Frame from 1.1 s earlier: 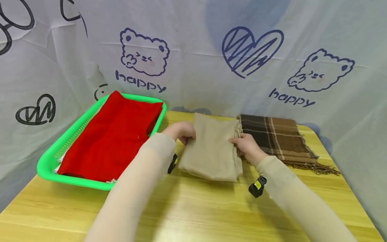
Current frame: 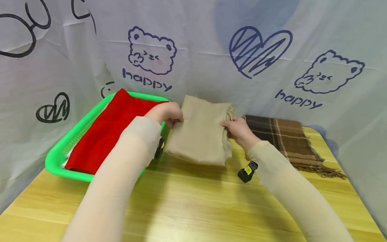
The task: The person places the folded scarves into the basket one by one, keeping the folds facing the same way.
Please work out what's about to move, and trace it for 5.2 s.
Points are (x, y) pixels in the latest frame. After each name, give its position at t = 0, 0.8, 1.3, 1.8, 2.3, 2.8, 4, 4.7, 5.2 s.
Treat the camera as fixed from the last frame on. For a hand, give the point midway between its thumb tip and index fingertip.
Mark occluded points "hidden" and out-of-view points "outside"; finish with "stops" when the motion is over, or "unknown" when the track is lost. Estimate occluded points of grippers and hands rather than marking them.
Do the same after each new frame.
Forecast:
folded beige scarf: (200, 131) (158, 114) (131, 121) (125, 131) (133, 128) (133, 132) (124, 131) stops
folded brown plaid scarf: (280, 140) (280, 140) (280, 140) (280, 140) (280, 140) (280, 140) (280, 140) (276, 141) (263, 143)
left hand: (181, 120) (139, 102) (112, 104) (114, 122) (127, 136) unknown
right hand: (218, 121) (179, 103) (152, 111) (144, 120) (142, 149) (158, 124) (295, 140) (292, 151) (281, 151)

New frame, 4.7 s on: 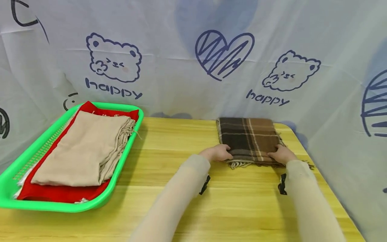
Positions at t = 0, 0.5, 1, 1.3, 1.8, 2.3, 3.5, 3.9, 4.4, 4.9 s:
folded brown plaid scarf: (250, 141) (237, 145) (230, 151) (228, 150) (211, 155) (206, 157) (206, 153) (207, 149) (207, 140) (196, 131)
left hand: (228, 151) (217, 162) (209, 149) (208, 152) (202, 163) (177, 145) (179, 147) (179, 142) (179, 131) (168, 121)
right hand: (266, 148) (256, 150) unknown

